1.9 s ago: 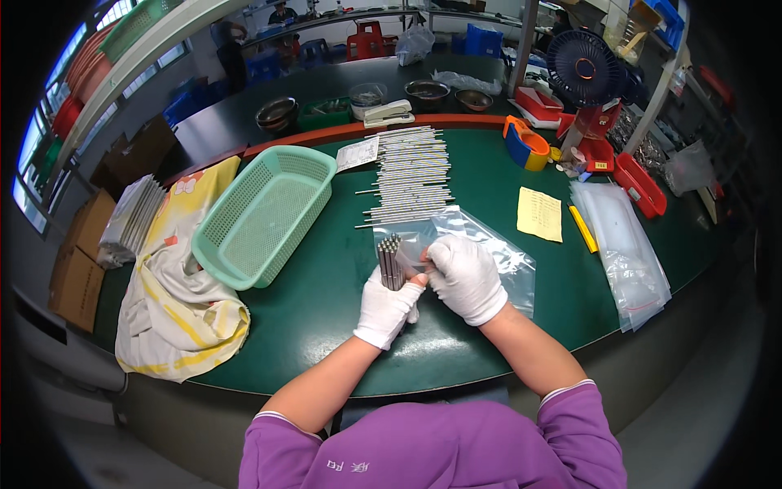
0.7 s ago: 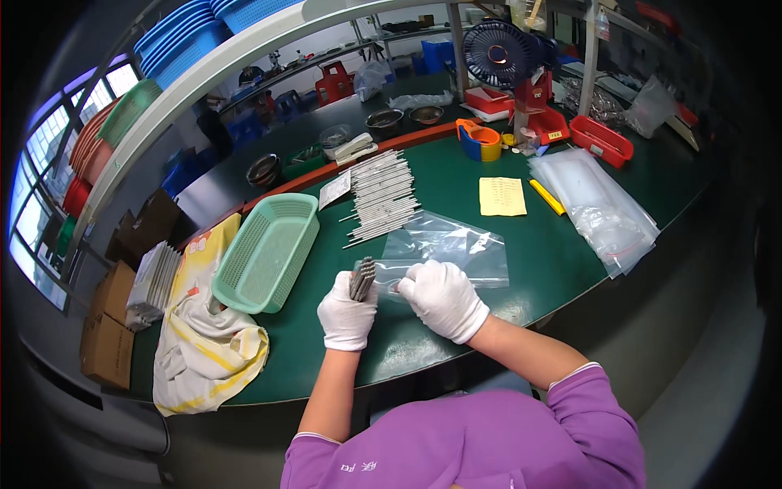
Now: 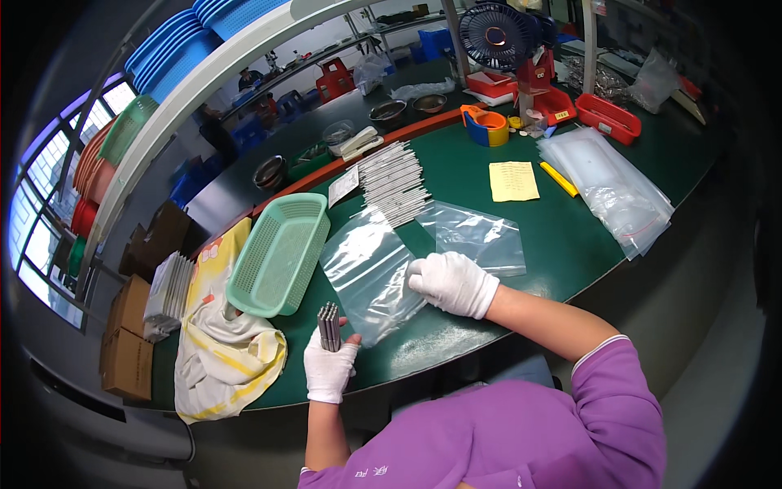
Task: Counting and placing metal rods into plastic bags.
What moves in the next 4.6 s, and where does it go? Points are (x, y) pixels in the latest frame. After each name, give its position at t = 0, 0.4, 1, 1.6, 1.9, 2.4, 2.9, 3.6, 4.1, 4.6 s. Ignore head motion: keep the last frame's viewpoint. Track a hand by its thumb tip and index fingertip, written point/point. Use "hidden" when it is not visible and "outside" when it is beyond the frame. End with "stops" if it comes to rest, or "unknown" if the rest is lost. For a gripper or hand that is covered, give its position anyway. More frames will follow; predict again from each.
bundle of metal rods: (329, 328) (355, 322) (346, 334) (399, 315) (415, 303) (424, 297) (425, 291) (396, 322) (363, 328) (380, 330)
clear plastic zip bag: (477, 238) (470, 244) (469, 247) (459, 255) (483, 261) (489, 259) (467, 254) (521, 269) (460, 366) (464, 360)
left hand: (355, 336)/(339, 323) (380, 332)/(369, 323) (379, 345)/(370, 338) (435, 330)/(410, 304) (437, 311)/(422, 305) (435, 302)/(421, 296) (436, 305)/(426, 277) (421, 341)/(408, 317) (362, 343)/(350, 331) (384, 345)/(375, 332)
right hand: (419, 288)/(417, 281) (433, 255)/(439, 227) (470, 188)/(464, 157) (486, 291)/(491, 287) (485, 300)/(487, 294) (482, 302)/(486, 298) (480, 330)/(470, 318) (482, 262)/(467, 226) (438, 422)/(395, 381) (437, 404)/(399, 365)

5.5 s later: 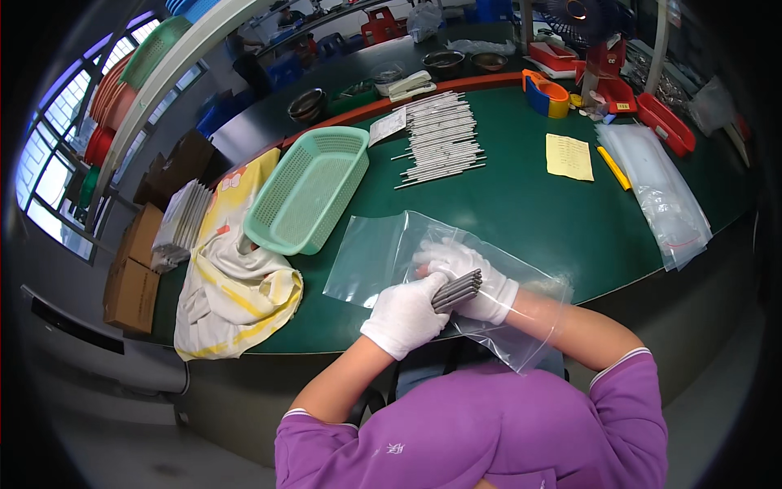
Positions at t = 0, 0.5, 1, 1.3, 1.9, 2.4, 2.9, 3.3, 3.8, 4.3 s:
bundle of metal rods: (455, 292) (506, 290) (515, 297) (517, 298) (507, 295) (532, 339) (532, 332) (490, 313) (434, 312) (414, 308)
clear plastic zip bag: (381, 260) (415, 249) (415, 244) (441, 236) (435, 240) (456, 243) (450, 245) (451, 239) (448, 231) (449, 237)
clear plastic zip bag: (483, 287) (518, 290) (517, 278) (524, 292) (484, 260) (466, 246) (458, 248) (456, 242) (450, 235) (450, 242)
left hand: (444, 306)/(442, 289) (483, 301)/(489, 274) (492, 298)/(513, 260) (496, 296)/(514, 258) (488, 294)/(514, 258) (506, 323)/(542, 297) (505, 317)/(546, 291) (499, 336)/(513, 302) (458, 329)/(450, 306) (440, 323)/(427, 292)
right hand: (433, 296)/(420, 279) (482, 316)/(470, 298) (468, 308)/(438, 281) (486, 307)/(468, 278) (440, 269)/(417, 254) (425, 270)/(404, 266) (415, 276)/(390, 259) (415, 230)/(406, 220) (424, 240)/(425, 237) (475, 285)/(468, 255)

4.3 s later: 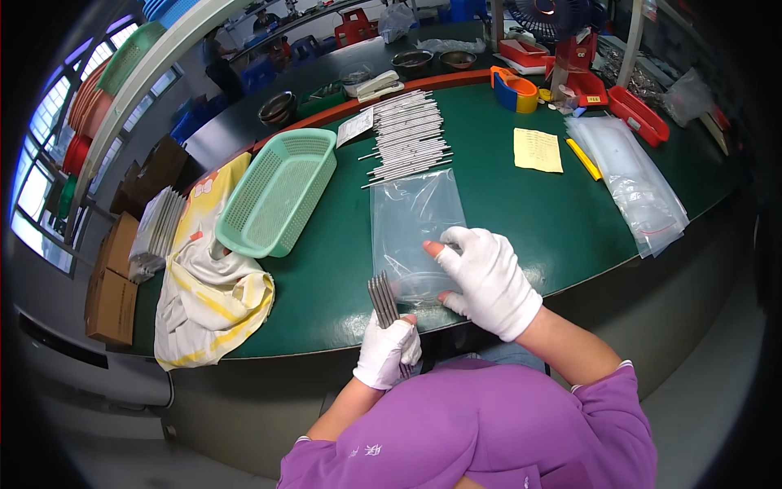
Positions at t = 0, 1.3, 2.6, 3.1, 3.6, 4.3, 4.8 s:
bundle of metal rods: (386, 306) (401, 293) (376, 263) (370, 249) (367, 254) (395, 281) (500, 190)
clear plastic zip bag: (417, 232) (371, 236) (364, 242) (363, 240) (358, 245) (364, 256) (381, 255)
clear plastic zip bag: (418, 237) (373, 239) (366, 245) (365, 244) (361, 247) (366, 258) (384, 257)
left hand: (413, 319)/(399, 289) (367, 252)/(382, 251) (378, 304)/(350, 273) (362, 283)/(355, 279) (329, 270)/(312, 265) (322, 248)/(308, 229) (320, 235)/(300, 220)
right hand: (446, 279)/(436, 249) (411, 305)/(419, 284) (418, 270)/(421, 254) (386, 298)/(381, 292) (374, 267)/(382, 262) (415, 288)/(412, 278) (476, 195)/(482, 182)

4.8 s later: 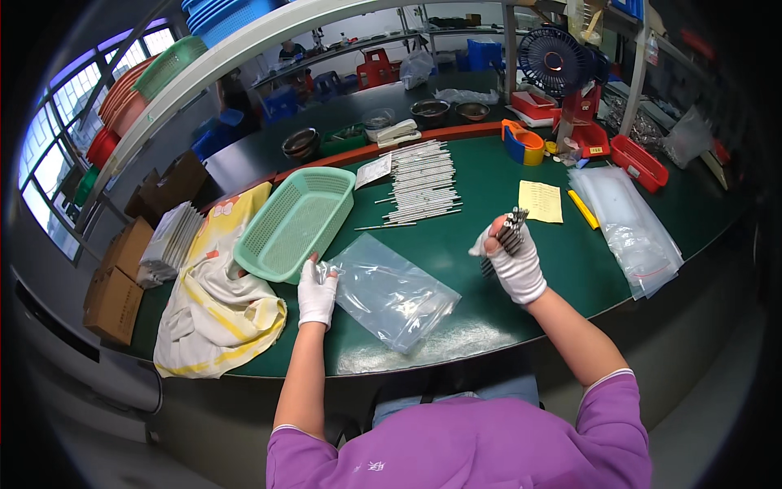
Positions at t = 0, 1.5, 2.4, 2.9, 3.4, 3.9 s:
bundle of metal rods: (505, 238) (503, 231) (513, 220) (506, 219) (450, 353) (441, 327)
clear plastic zip bag: (391, 293) (392, 293) (377, 289) (386, 286) (410, 280) (417, 283)
clear plastic zip bag: (393, 296) (394, 296) (377, 291) (387, 288) (411, 282) (418, 285)
left hand: (335, 270)/(317, 253) (391, 351)/(386, 312) (345, 341)/(343, 320) (357, 334)/(348, 304) (378, 320)/(372, 293) (411, 346)/(421, 304)
right hand: (482, 242)/(489, 230) (480, 242)/(485, 227) (492, 228)/(496, 219) (488, 229)/(492, 224) (430, 371)/(440, 373) (424, 316)/(419, 322)

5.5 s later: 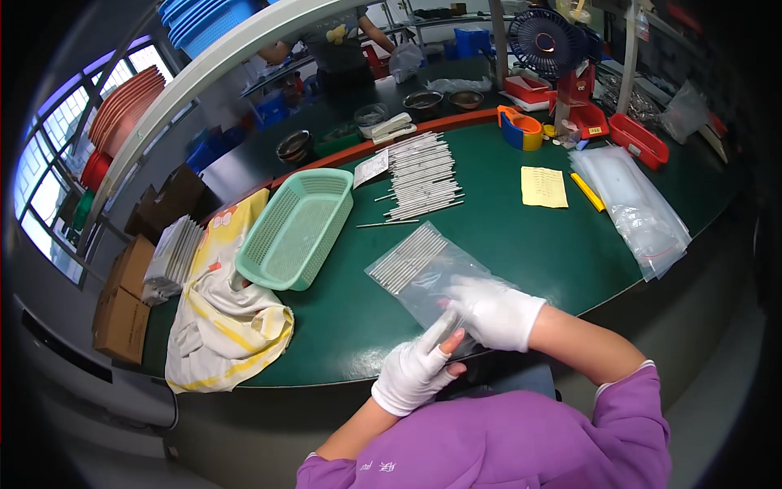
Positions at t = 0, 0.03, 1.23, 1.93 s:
bundle of metal rods: (407, 258) (407, 258) (444, 277) (481, 219)
clear plastic zip bag: (433, 281) (434, 281) (436, 230) (474, 159)
clear plastic zip bag: (434, 284) (435, 283) (436, 228) (474, 156)
left hand: (451, 353)/(457, 322) (452, 355)/(460, 324) (368, 212)/(359, 198) (355, 245)/(368, 247)
right hand: (464, 316)/(444, 303) (471, 320)/(452, 308) (489, 182)/(492, 169) (476, 118)/(484, 110)

